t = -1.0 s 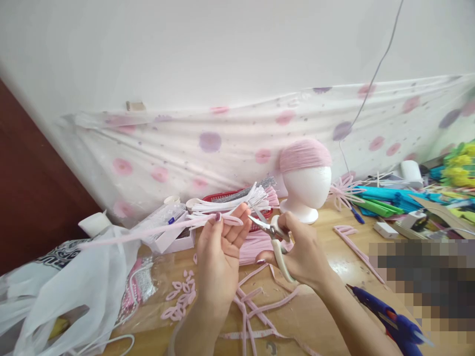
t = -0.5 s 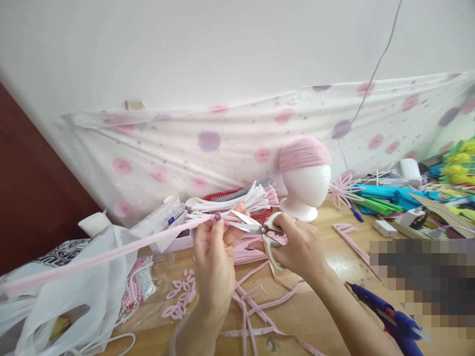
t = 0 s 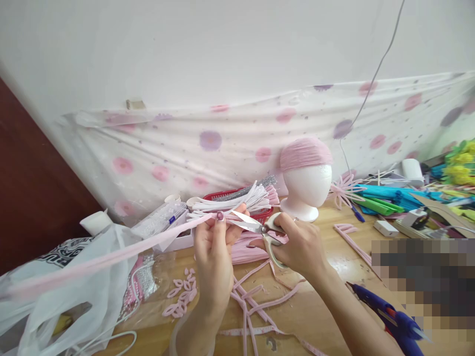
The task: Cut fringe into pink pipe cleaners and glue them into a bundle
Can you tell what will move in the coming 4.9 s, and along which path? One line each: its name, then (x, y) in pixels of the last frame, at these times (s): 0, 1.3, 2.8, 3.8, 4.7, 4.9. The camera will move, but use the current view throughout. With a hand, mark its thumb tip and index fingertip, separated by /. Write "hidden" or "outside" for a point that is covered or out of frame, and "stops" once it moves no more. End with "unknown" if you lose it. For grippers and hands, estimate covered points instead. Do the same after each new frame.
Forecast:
white-handled scissors: (263, 229) (264, 230) (284, 225) (254, 238) (257, 235) (257, 235)
pink pipe cleaner with folded end: (163, 235) (188, 221) (180, 223) (185, 248) (174, 241) (166, 237)
left hand: (228, 213)/(225, 215) (233, 218)/(243, 209) (229, 216)/(237, 215) (230, 208)/(224, 205) (223, 209)/(224, 208) (223, 209)/(223, 209)
right hand: (262, 229)/(277, 236) (266, 228)/(279, 236) (263, 233)/(286, 233) (254, 246)/(247, 264) (257, 240)/(252, 256) (259, 239)/(253, 254)

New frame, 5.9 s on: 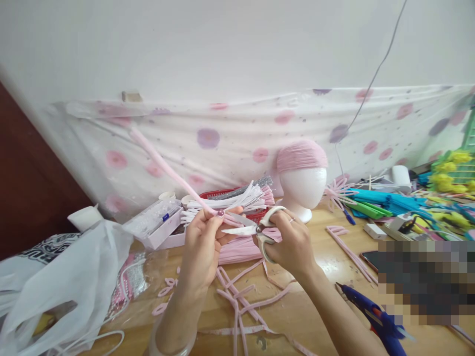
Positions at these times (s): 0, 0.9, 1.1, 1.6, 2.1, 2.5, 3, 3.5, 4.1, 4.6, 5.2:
white-handled scissors: (258, 228) (255, 229) (255, 229) (278, 213) (270, 216) (276, 215) (255, 238) stops
pink pipe cleaner with folded end: (184, 185) (179, 193) (172, 197) (167, 210) (197, 210) (160, 214) (151, 238) (155, 242) (154, 241) (156, 245) (157, 245)
left hand: (227, 213)/(223, 217) (226, 212)/(219, 216) (224, 212)/(218, 217) (230, 209)/(229, 211) (245, 215)/(241, 217) (222, 204)/(222, 211) (212, 205)/(211, 211) (215, 205)/(212, 210) (215, 205)/(211, 211) (212, 206)/(210, 210) (211, 207)/(211, 212)
right hand: (266, 230)/(266, 230) (262, 229)/(265, 232) (261, 228)/(266, 231) (263, 226)/(271, 228) (253, 242)/(266, 232) (259, 230)/(270, 233) (250, 255)/(271, 247) (252, 254)/(275, 247) (252, 251)/(276, 245) (252, 253)/(275, 246) (249, 250)/(275, 245)

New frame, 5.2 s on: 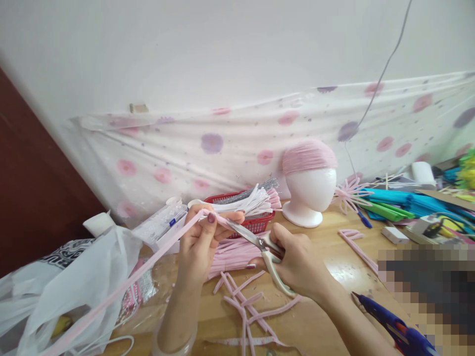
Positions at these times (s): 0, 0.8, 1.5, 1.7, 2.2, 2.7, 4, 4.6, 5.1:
white-handled scissors: (261, 243) (264, 238) (262, 240) (262, 240) (262, 239) (268, 232) (278, 218) (260, 248) (261, 248)
pink pipe cleaner with folded end: (160, 253) (155, 240) (157, 243) (158, 244) (160, 244) (152, 217) (229, 216) (215, 205) (217, 207)
left hand: (213, 214)/(214, 218) (219, 210)/(214, 218) (219, 212)/(216, 216) (220, 211)/(216, 216) (220, 210)/(216, 216) (210, 208)/(207, 210) (241, 213)/(242, 217) (222, 222)/(224, 221) (222, 222)/(224, 219)
right hand: (254, 256)/(281, 252) (256, 252)/(278, 246) (258, 253)/(281, 247) (256, 252)/(282, 247) (255, 248)/(282, 247) (267, 240)/(285, 240) (268, 225)/(270, 235) (246, 269)/(272, 256) (244, 270)/(271, 258)

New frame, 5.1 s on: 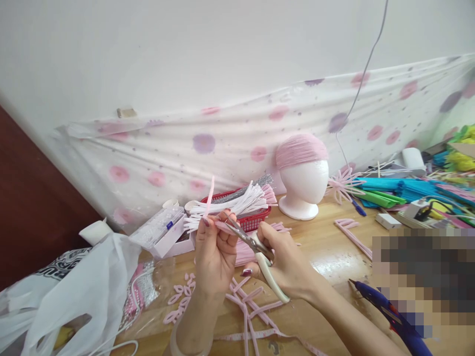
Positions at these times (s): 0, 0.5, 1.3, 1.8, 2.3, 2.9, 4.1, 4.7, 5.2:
white-handled scissors: (255, 244) (255, 241) (256, 236) (256, 237) (270, 225) (294, 261) hidden outside outside
pink pipe cleaner with folded end: (208, 208) (199, 207) (211, 209) (211, 211) (203, 213) (192, 238) hidden (367, 254) (367, 254)
pink pipe cleaner with folded end: (358, 241) (358, 241) (358, 241) (358, 241) (358, 241) (358, 241) (358, 241) (344, 240) (332, 239)
left hand: (213, 222)/(216, 219) (202, 211)/(209, 214) (215, 218)/(220, 211) (214, 218)/(222, 214) (215, 214)/(219, 217) (208, 237)/(206, 237) unknown
right hand: (240, 267)/(266, 253) (243, 261)/(266, 248) (245, 251)/(274, 243) (244, 251)/(274, 244) (256, 240)/(276, 234) (286, 282)/(299, 275) unknown

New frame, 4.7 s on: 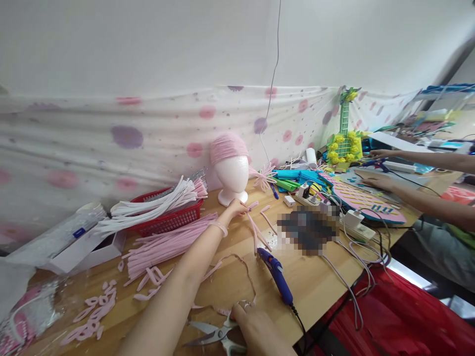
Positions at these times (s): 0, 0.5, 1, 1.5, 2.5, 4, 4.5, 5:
white-handled scissors: (221, 334) (227, 338) (244, 317) (234, 293) (168, 217) (167, 224) stops
pink pipe cleaner with folded end: (254, 219) (242, 218) (166, 214) (24, 294) outside outside (3, 210) (3, 211)
right hand: (237, 346)/(231, 327) outside/(238, 343) (239, 334)/(246, 323) (244, 292)/(240, 288) (153, 238)/(172, 226) (165, 236)/(184, 235) (164, 232)/(186, 234) (165, 240)/(184, 234)

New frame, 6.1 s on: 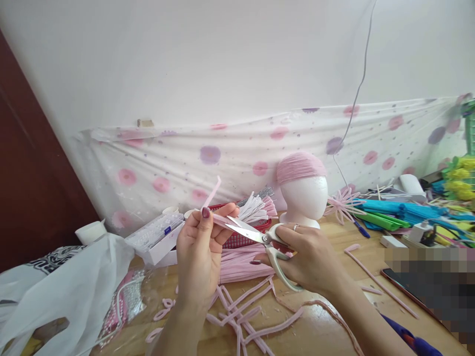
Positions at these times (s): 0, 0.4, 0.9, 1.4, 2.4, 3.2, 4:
white-handled scissors: (266, 239) (274, 237) (266, 249) (266, 248) (267, 242) (266, 240) (283, 246)
left hand: (209, 207)/(215, 217) (205, 206)/(214, 211) (208, 210)/(216, 213) (210, 210)/(216, 212) (215, 211)/(218, 218) (213, 209)/(217, 218) (204, 207)/(206, 213)
right hand: (261, 248)/(289, 256) (261, 259)/(292, 255) (264, 276)/(292, 267) (259, 274)/(291, 266) (265, 261)/(290, 258) (261, 247)/(290, 256) (275, 256)/(303, 261)

